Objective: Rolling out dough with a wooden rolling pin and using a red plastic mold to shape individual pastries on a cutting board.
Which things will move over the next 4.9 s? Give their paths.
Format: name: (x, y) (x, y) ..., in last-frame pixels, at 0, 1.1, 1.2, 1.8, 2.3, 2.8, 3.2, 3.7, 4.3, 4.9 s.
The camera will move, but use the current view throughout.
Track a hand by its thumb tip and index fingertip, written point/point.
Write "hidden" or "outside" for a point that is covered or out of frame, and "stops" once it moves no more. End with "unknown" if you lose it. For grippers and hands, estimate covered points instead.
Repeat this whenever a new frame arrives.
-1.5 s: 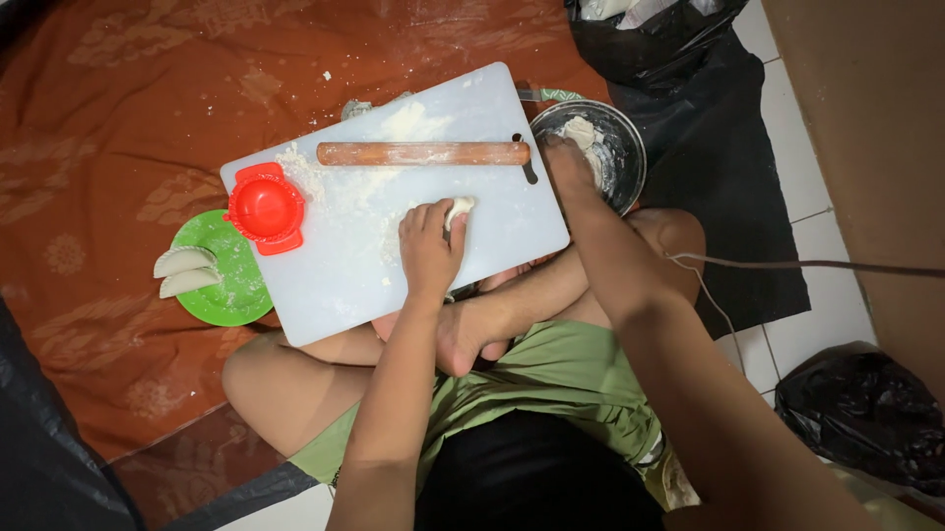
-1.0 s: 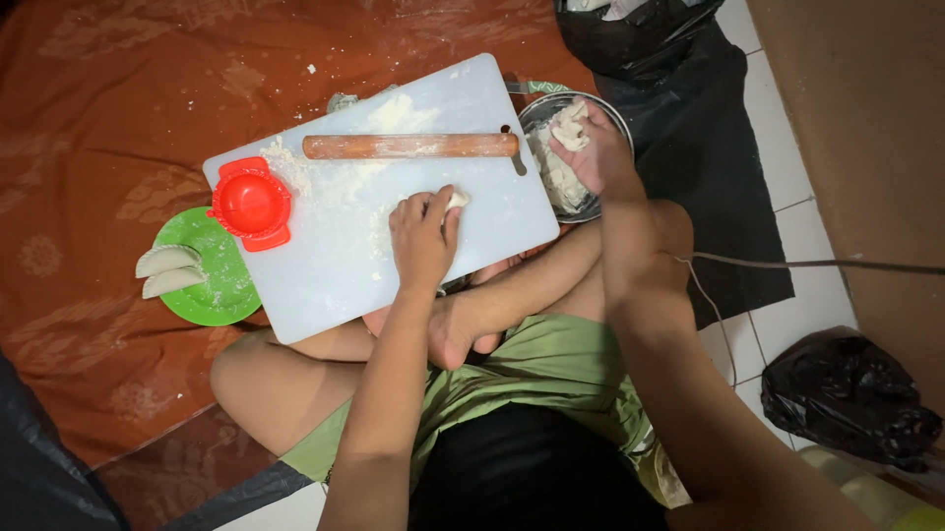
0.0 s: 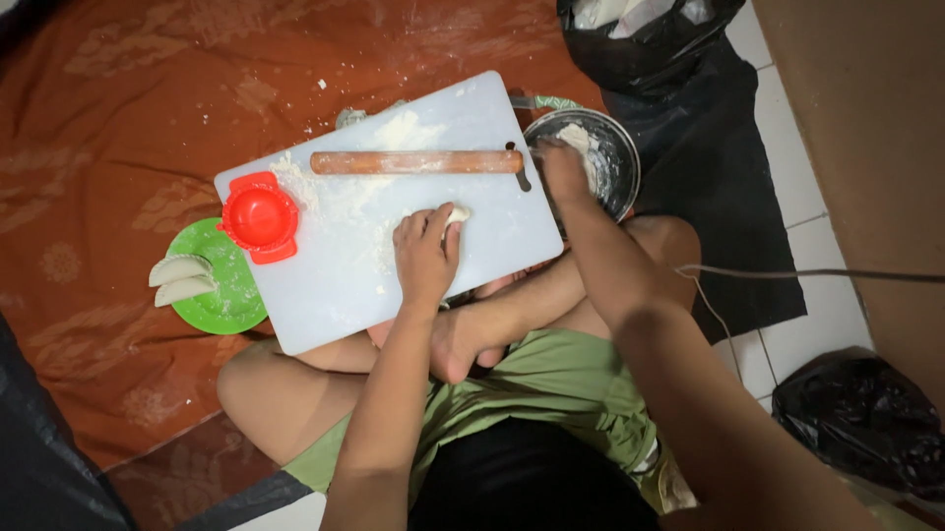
white dough lump: (455, 215) (418, 218) (409, 230) (443, 245) (406, 259) (416, 270) (428, 267) (444, 272) (394, 282) (470, 246)
handful of white dough scraps: (570, 140) (565, 173) (547, 194) hidden hidden hidden hidden hidden hidden hidden
left hand: (459, 222)/(453, 207) (404, 223)/(401, 202) (391, 233)/(401, 214) (413, 232)/(416, 218) (393, 243)/(403, 231) (379, 233)/(391, 222) (387, 249)/(392, 221) (383, 261)/(394, 242) (352, 246)/(399, 267) (356, 255)/(382, 237)
right hand: (542, 154)/(538, 146) (562, 154)/(559, 138) (548, 179)/(545, 162) (484, 223)/(464, 212) (456, 266)/(449, 240) (437, 282)/(421, 271) (440, 235)/(422, 241) (437, 226)/(442, 259) (452, 284)/(415, 259) (436, 235)/(457, 240)

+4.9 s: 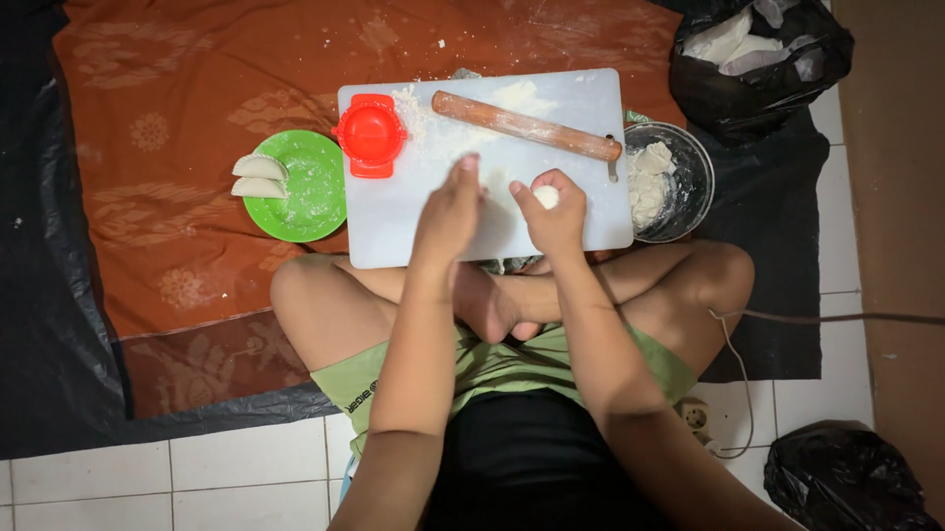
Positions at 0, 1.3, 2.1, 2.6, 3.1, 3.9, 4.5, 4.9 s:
white dough lump: (546, 198) (501, 230) (490, 214) (480, 220) (484, 201) (469, 199) stops
left hand: (468, 157)/(478, 160) (480, 164)/(510, 206) (482, 185)/(488, 184) (479, 193)/(450, 164) (475, 189)/(467, 179) (439, 168)/(475, 182) (509, 200)/(473, 166) (473, 173)/(476, 189)
right hand: (518, 179)/(535, 189) (495, 251)/(498, 213) (484, 223)/(486, 211) (491, 222)/(493, 208) (498, 217)/(511, 188) (473, 231)/(484, 195) (488, 209)/(495, 198) (488, 221)/(493, 205)

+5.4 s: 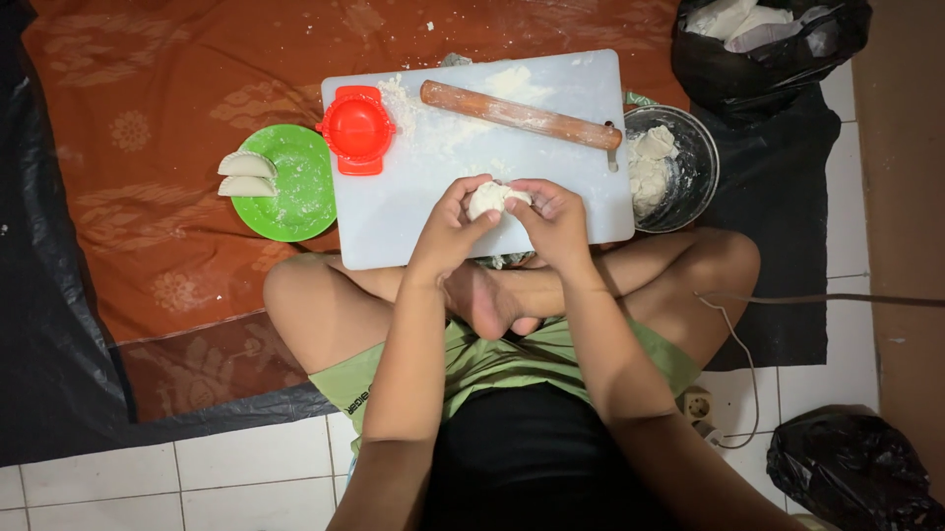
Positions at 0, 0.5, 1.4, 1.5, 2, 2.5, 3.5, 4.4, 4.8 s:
white dough lump: (496, 199) (466, 204) (495, 217) (494, 215) (492, 205) (492, 218) (461, 208) (489, 232) (463, 206)
left hand: (499, 216)/(489, 180) (486, 216)/(479, 193) (484, 182)/(484, 169) (490, 187)/(483, 166) (495, 177)/(490, 153) (460, 160)/(474, 170) (422, 173)/(463, 188) (471, 178)/(508, 189) (450, 169)/(459, 171)
right hand: (507, 202)/(511, 186) (663, 167)/(674, 157) (502, 200)/(493, 211) (508, 187)/(497, 208) (536, 187)/(495, 170) (515, 217)/(479, 180) (510, 196)/(496, 182) (487, 236)/(485, 219) (569, 169)/(572, 160)

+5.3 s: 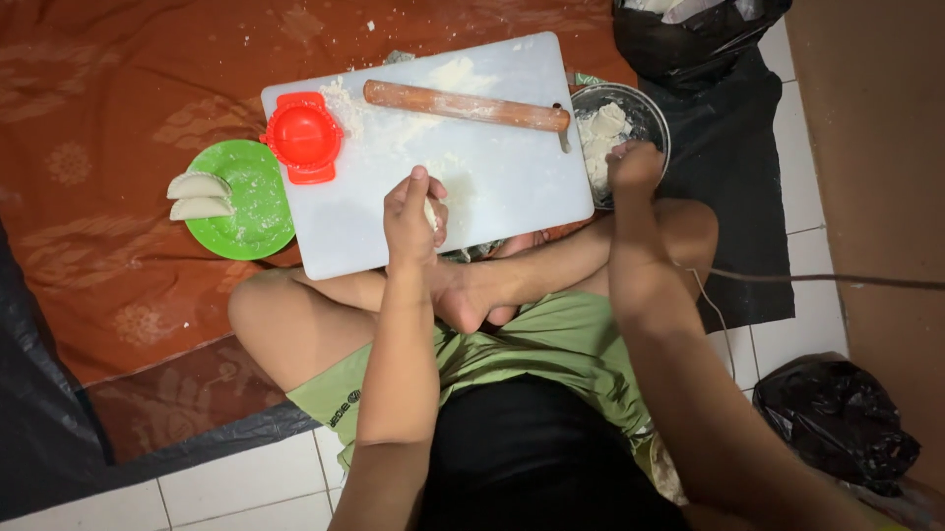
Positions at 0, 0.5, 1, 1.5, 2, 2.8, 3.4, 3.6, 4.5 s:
white dough lump: (431, 214) (443, 212) (467, 218) (433, 207) (443, 221) hidden hidden (486, 197) hidden
left hand: (414, 167)/(440, 195) (424, 174)/(431, 186) (430, 184)/(445, 182) (432, 184)/(433, 170) (398, 174)/(438, 169) (412, 182)/(432, 183) (404, 175)/(425, 167) (417, 182)/(439, 180) (407, 173)/(423, 178)
right hand: (612, 157)/(616, 154) (539, 170)/(531, 150) (482, 195)/(461, 211) (493, 193)/(457, 167) (458, 228)/(418, 201) (502, 196)/(456, 162) (452, 195)/(430, 200) (450, 185)/(474, 203) (463, 216)/(423, 192)

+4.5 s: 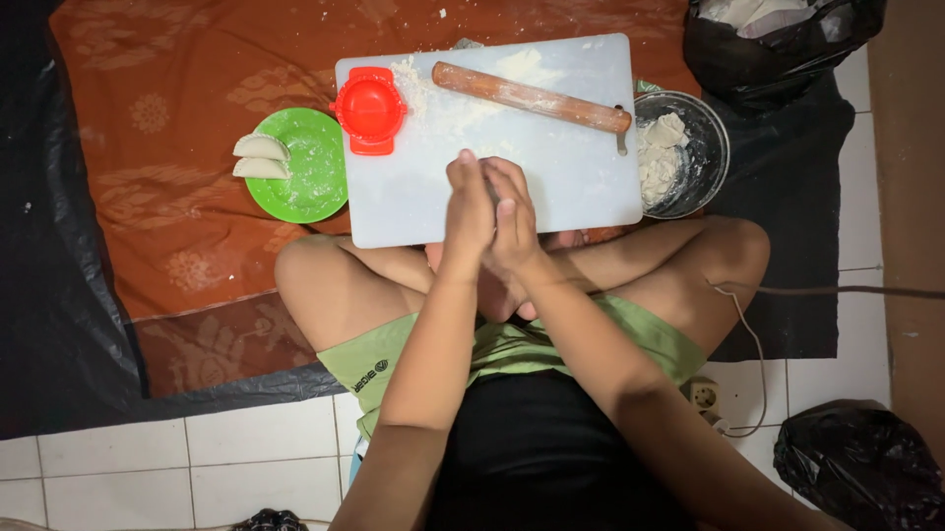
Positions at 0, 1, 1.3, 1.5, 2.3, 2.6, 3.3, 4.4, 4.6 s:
white dough lump: hidden (444, 192) (505, 189) (545, 187) (443, 182) (536, 200) (445, 185) (498, 200) (512, 182)
left hand: (462, 150)/(475, 158) (457, 161)/(464, 180) (472, 155)/(476, 152) (491, 158)/(491, 165) (456, 147)/(459, 172) (490, 147)/(503, 143) (459, 153)/(472, 185) (368, 157)/(402, 153) (369, 163)/(395, 160)
right hand: (514, 201)/(475, 171) (548, 191)/(498, 172) (509, 187)/(481, 176) (517, 164)/(525, 190) (536, 187)/(494, 169) (520, 173)/(512, 198) (583, 175)/(521, 145) (495, 210)/(491, 187) (505, 192)/(514, 163)

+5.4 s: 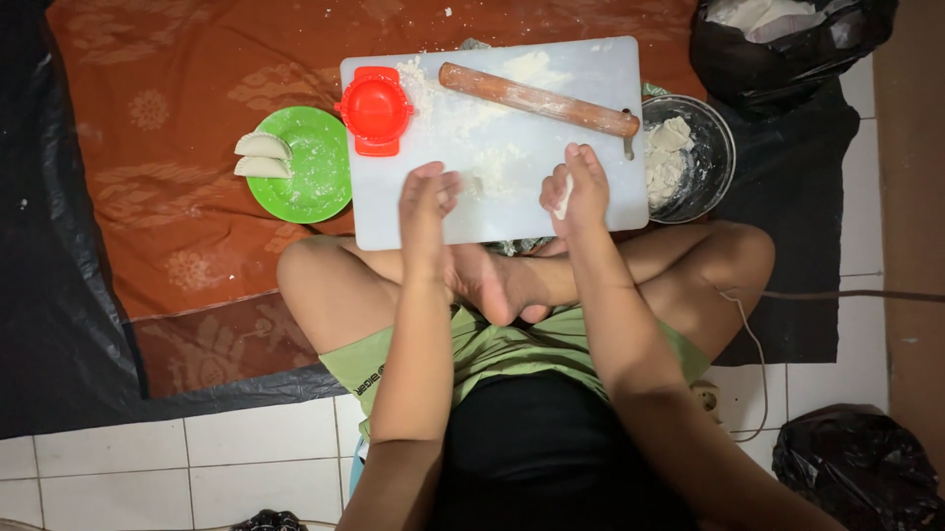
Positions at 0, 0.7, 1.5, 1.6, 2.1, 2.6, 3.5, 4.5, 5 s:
white dough lump: (564, 198) (488, 200) (525, 171) (527, 173) (534, 183) (541, 192) hidden (502, 209) (556, 202)
left hand: (433, 171)/(438, 166) (462, 157)/(500, 178) (530, 174)/(528, 153) (490, 160)/(493, 167) (485, 143)/(504, 157) (513, 170)/(521, 155) (515, 155)/(535, 190) (468, 154)/(497, 169) (520, 175)/(531, 166)
right hand: (575, 144)/(575, 160) (566, 194)/(529, 163) (560, 162)/(537, 146) (567, 179)/(527, 145) (533, 208)/(490, 183) (554, 160)/(557, 162) (560, 175)/(525, 200) (528, 217)/(490, 185) (588, 157)/(560, 197)

